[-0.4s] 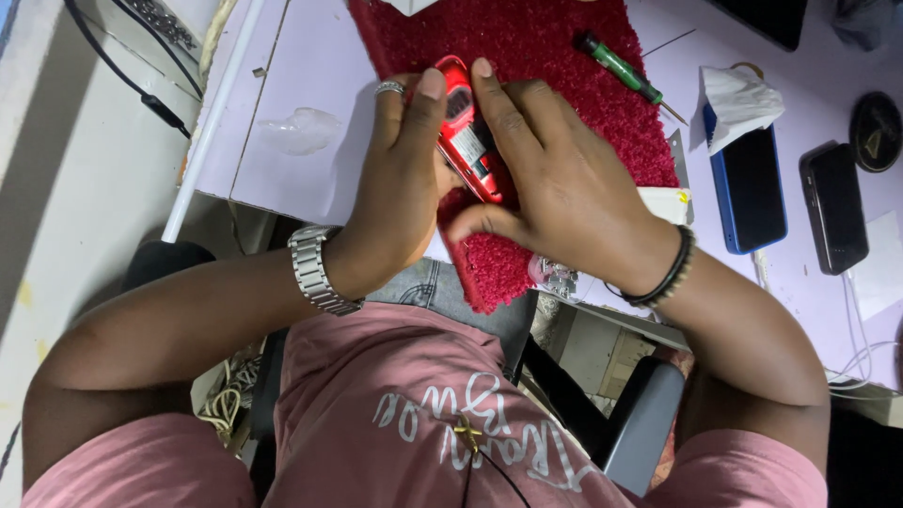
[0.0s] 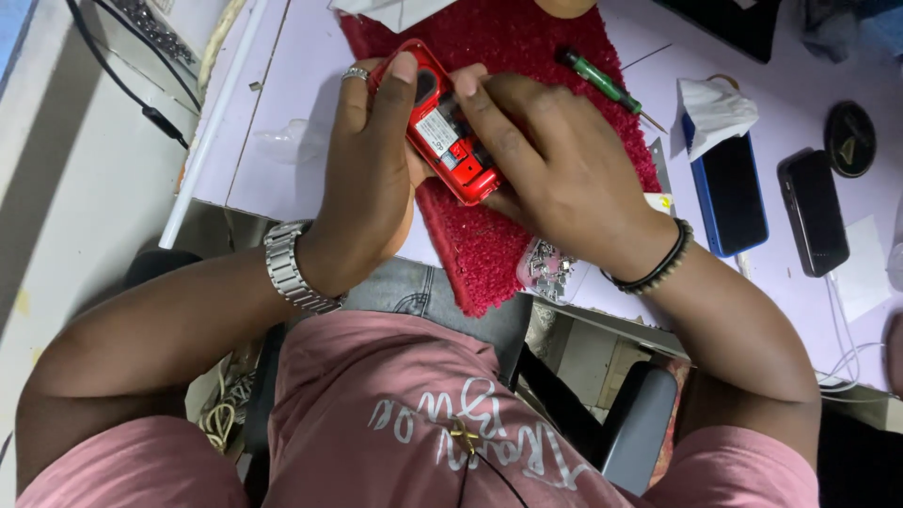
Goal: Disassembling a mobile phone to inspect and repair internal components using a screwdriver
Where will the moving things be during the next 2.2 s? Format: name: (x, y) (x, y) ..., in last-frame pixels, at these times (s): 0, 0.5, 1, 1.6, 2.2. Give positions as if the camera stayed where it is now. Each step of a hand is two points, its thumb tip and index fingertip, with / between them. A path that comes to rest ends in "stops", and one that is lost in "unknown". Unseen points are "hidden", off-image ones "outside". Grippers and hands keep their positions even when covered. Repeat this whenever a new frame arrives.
red mobile phone: (443, 124) (448, 136) (485, 128) (516, 180) (523, 120)
left hand: (402, 64)/(414, 69) (419, 65)/(422, 73) (458, 98)/(456, 32) (463, 169)/(511, 164) (505, 139)/(518, 80)
right hand: (461, 190)/(468, 86) (507, 164)/(474, 128) (515, 177)/(516, 128) (516, 196)/(557, 181) (552, 131)/(554, 157)

